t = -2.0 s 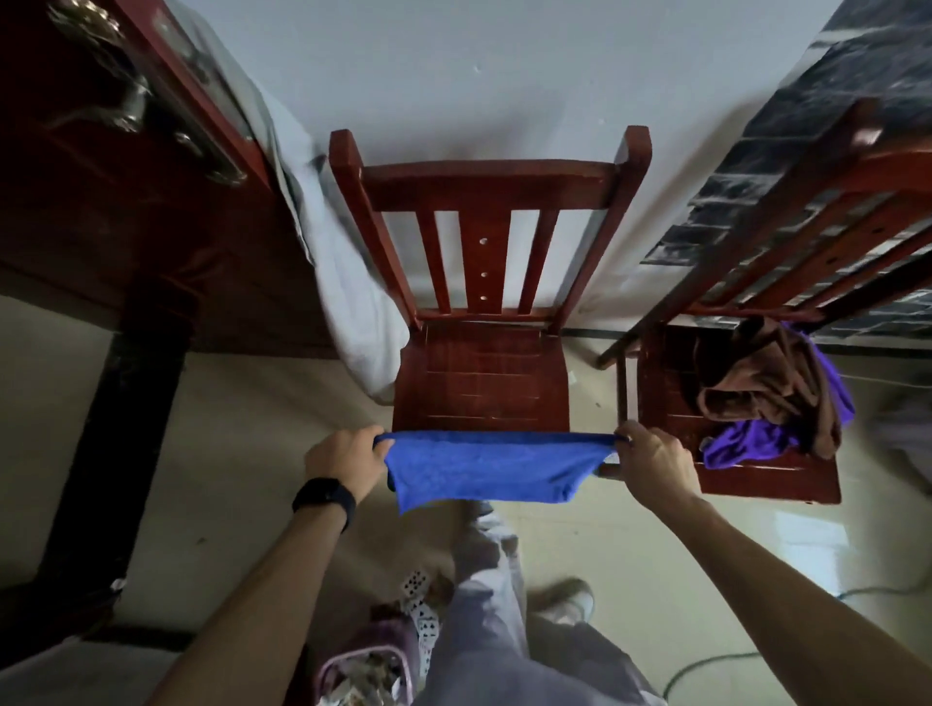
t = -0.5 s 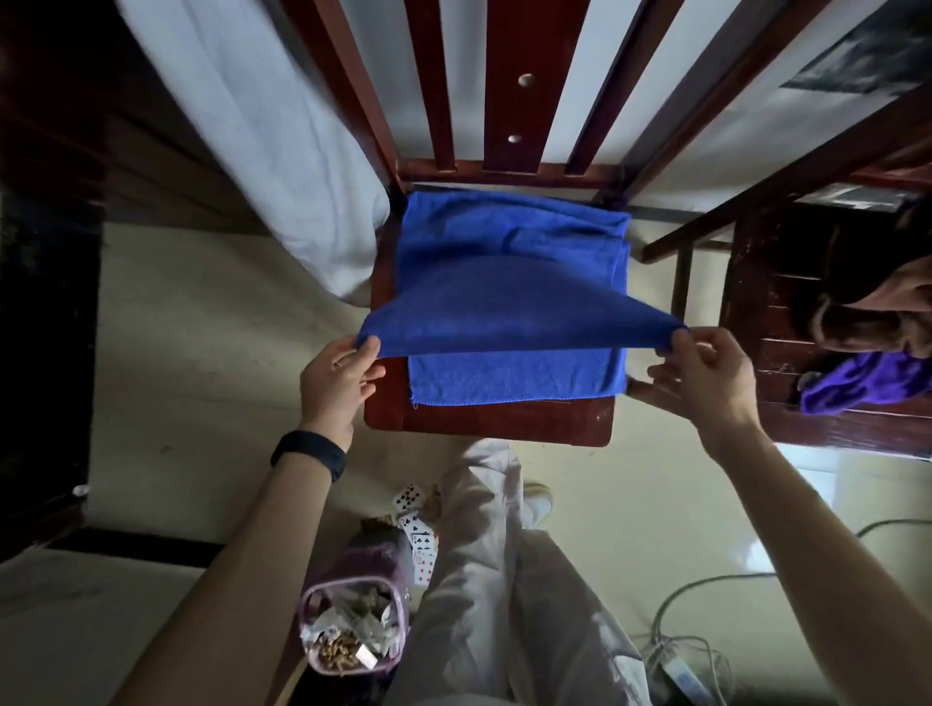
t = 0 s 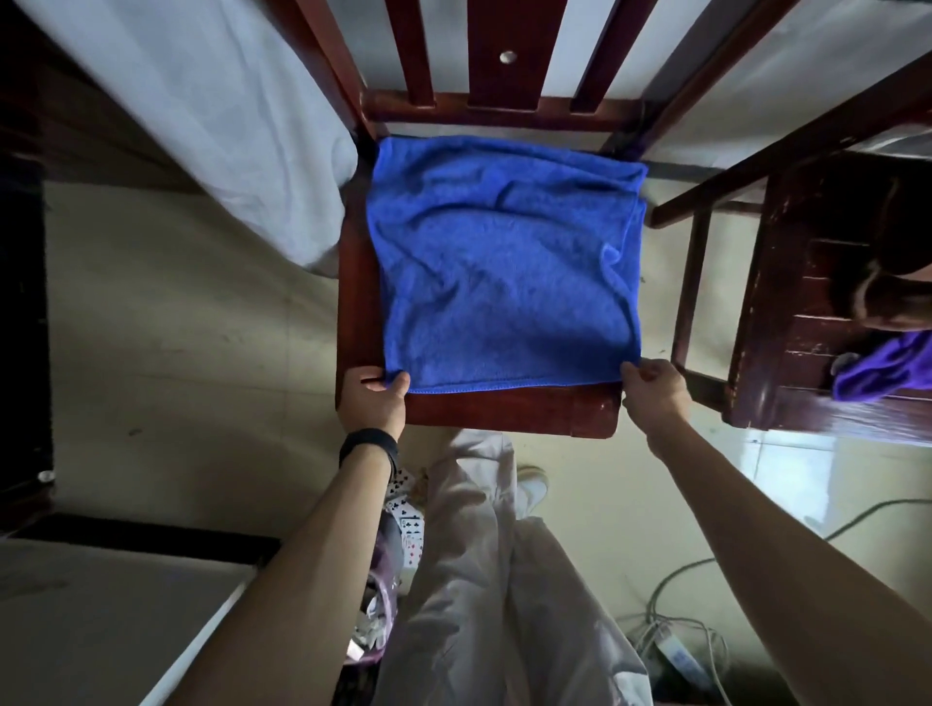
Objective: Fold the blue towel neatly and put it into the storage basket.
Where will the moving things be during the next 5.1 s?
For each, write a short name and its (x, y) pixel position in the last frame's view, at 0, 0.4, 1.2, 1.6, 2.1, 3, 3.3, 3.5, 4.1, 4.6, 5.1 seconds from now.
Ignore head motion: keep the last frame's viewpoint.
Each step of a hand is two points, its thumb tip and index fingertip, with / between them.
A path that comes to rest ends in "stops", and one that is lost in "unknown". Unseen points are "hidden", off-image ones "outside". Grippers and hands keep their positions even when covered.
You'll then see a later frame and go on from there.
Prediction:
blue towel: (508, 266) (510, 266) outside outside (569, 681) (516, 284) (494, 405) (495, 388) (491, 362) stops
left hand: (402, 371)/(387, 376) (397, 370)/(392, 380) (111, 696)/(75, 547) outside outside (237, 427)/(238, 404) (310, 511)/(315, 499) (339, 461)/(336, 455) (361, 310)/(357, 310) (359, 296)/(355, 299) (446, 361)/(413, 314)
right hand: (626, 362)/(631, 369) (642, 366)/(647, 364) outside outside outside (803, 447)/(817, 417) (687, 498)/(672, 486) (669, 471)/(665, 464) (633, 317)/(632, 321) (627, 302)/(628, 308) (556, 348)/(574, 306)

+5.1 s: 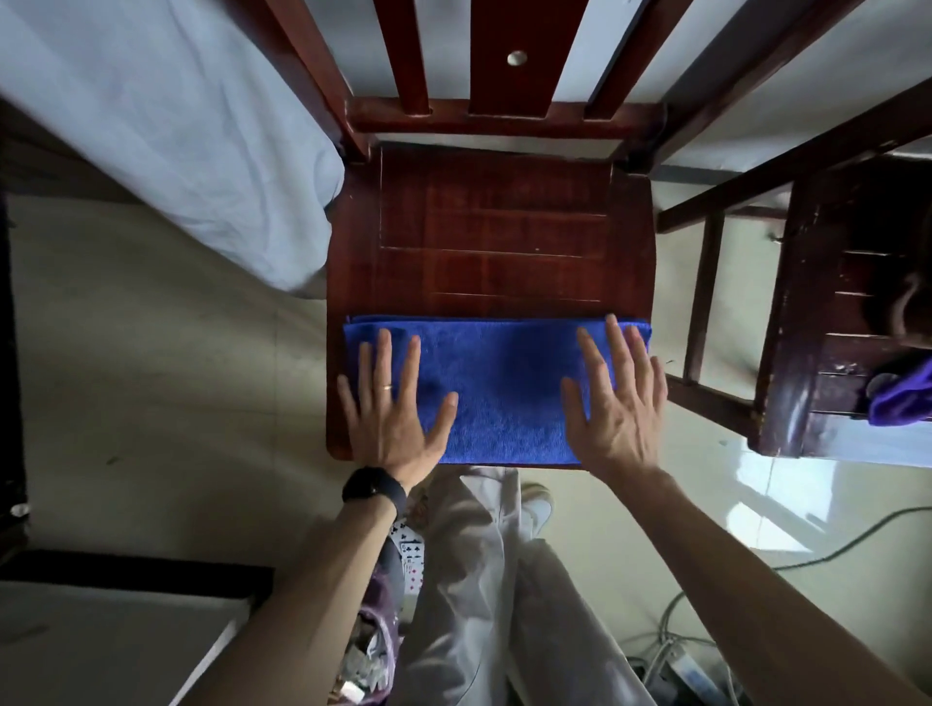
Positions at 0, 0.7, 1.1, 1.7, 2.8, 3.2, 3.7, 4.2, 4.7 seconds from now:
blue towel: (502, 390) (480, 352) (487, 335) (494, 379) (492, 354) (490, 348) (489, 350) (489, 351) (500, 362)
left hand: (450, 396)/(412, 344) (461, 297)/(495, 239) (460, 391)/(425, 358) (456, 512)/(445, 514) (419, 292)/(412, 298) (419, 282)/(406, 287) (475, 378)/(468, 316) (432, 350)/(393, 325) (441, 358)/(440, 346)
right hand: (571, 379)/(590, 332) (564, 447)/(594, 401) (563, 454)/(586, 445) (574, 490)/(586, 489) (566, 291)/(563, 295) (557, 274)/(562, 288) (497, 358)/(521, 299) (551, 344)/(576, 324) (561, 360)/(564, 351)

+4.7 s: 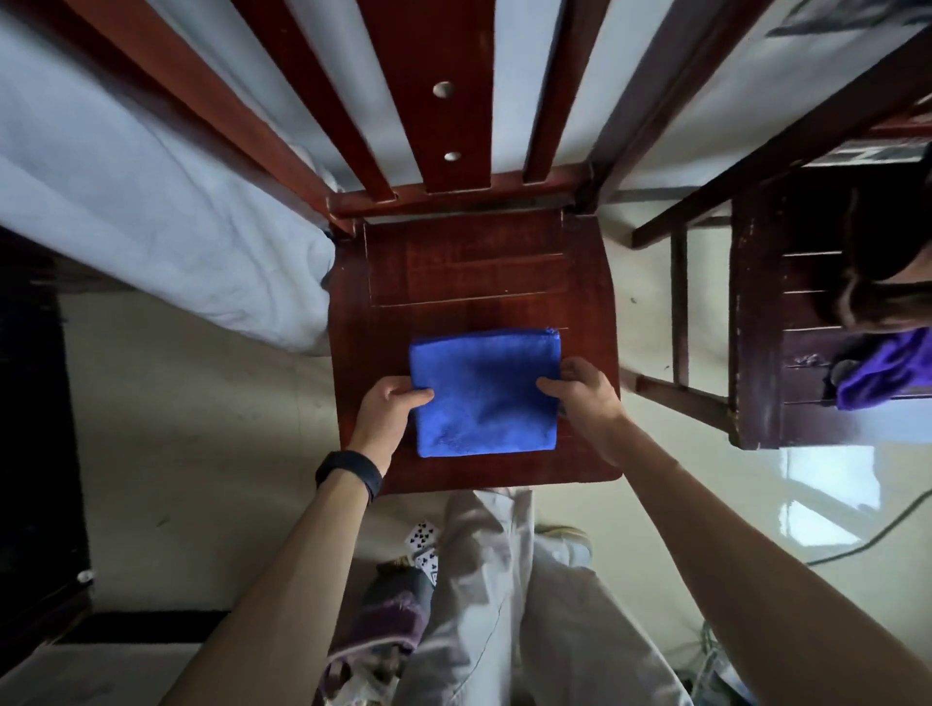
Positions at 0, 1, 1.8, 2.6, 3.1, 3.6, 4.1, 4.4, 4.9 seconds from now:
blue towel: (485, 393) hidden hidden hidden outside outside outside outside outside

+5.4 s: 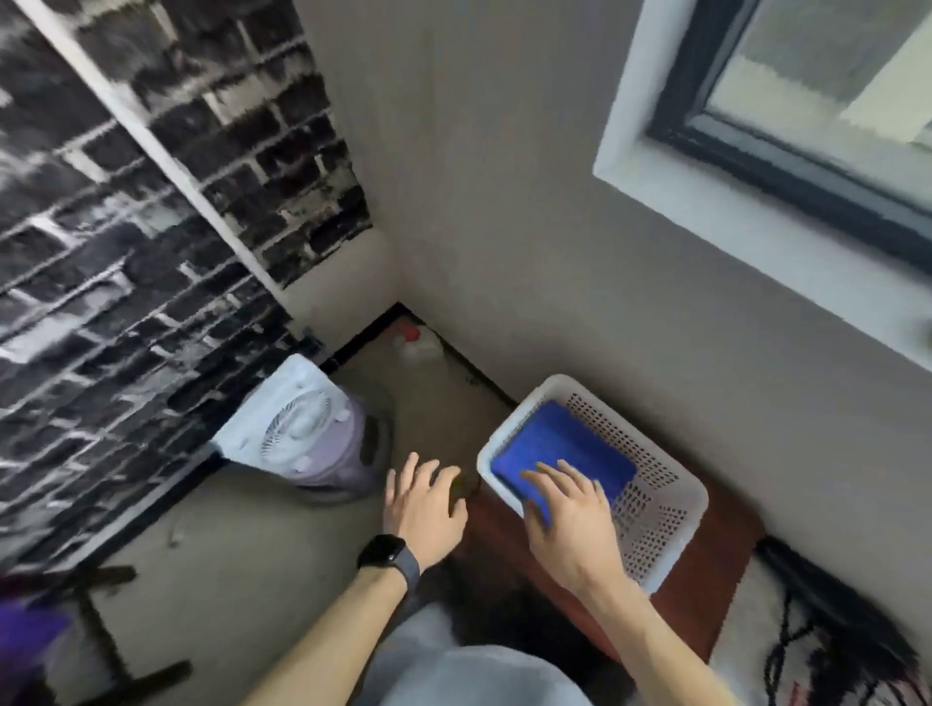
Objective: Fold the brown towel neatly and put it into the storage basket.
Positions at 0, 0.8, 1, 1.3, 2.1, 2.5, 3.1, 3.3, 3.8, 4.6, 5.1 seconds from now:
left hand: (461, 499)/(458, 467) outside outside outside outside outside outside outside unknown
right hand: (529, 506)/(523, 479) outside outside outside outside outside outside outside unknown

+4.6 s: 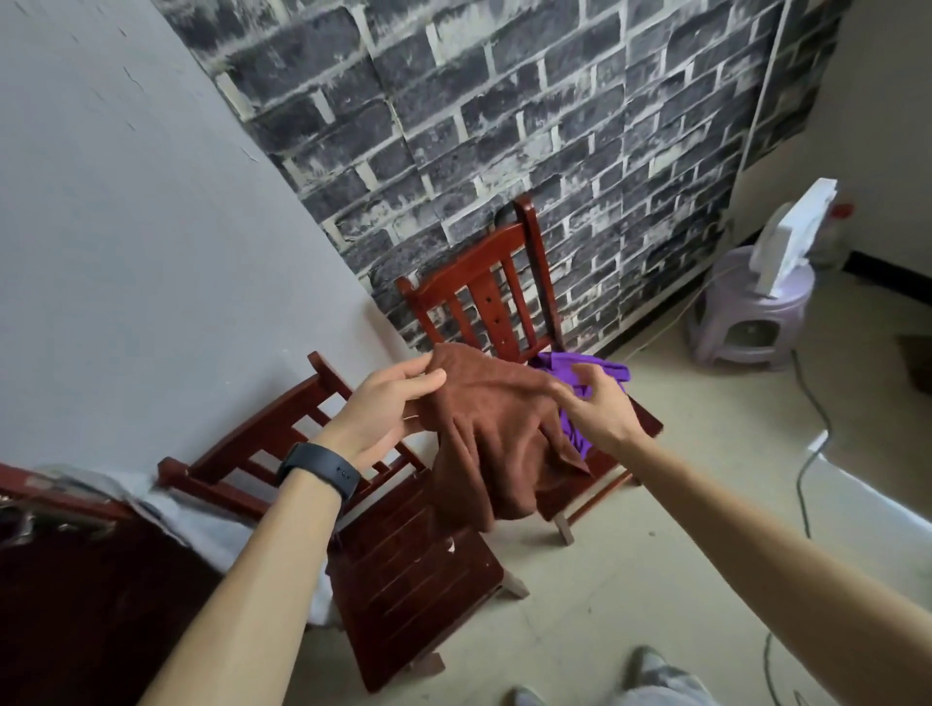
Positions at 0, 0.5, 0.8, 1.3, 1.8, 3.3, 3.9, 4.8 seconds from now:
brown towel: (495, 429) (459, 435) (438, 459) (443, 446) (439, 492) (415, 634) (386, 546) (406, 547)
left hand: (442, 376)/(457, 361) (408, 376)/(431, 353) (342, 421)/(357, 391) (301, 433)/(306, 426) (317, 483)/(315, 473) (300, 697)/(289, 675) (306, 547)/(298, 542) (360, 646)/(363, 653)
right hand: (547, 385)/(572, 372) (513, 425)/(512, 461) (527, 424)/(522, 415) (526, 364)/(527, 372) (516, 398)/(509, 398) (468, 537)/(464, 530) (401, 467)/(404, 457) (473, 548)/(479, 550)

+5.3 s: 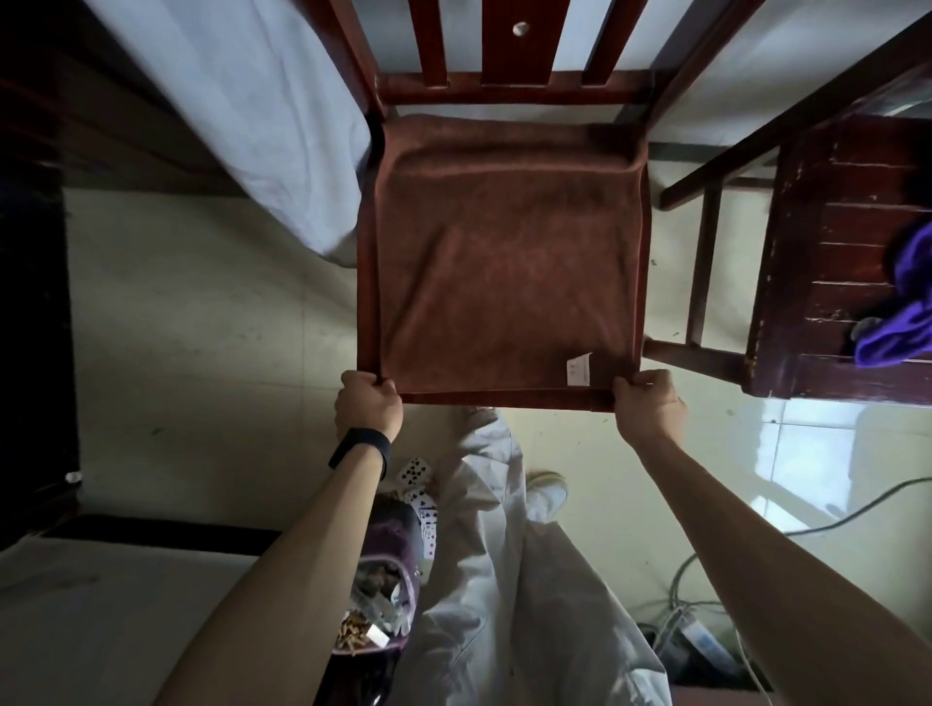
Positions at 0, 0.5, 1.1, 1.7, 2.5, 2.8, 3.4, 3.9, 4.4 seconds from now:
brown towel: (510, 259) (509, 261) (537, 327) outside outside (637, 447) (542, 214) (504, 332) (493, 307)
left hand: (387, 380)/(375, 384) (391, 371)/(394, 382) (351, 395)/(374, 377) unknown
right hand: (624, 382)/(635, 384) (623, 378)/(632, 387) (750, 404)/(741, 394) unknown

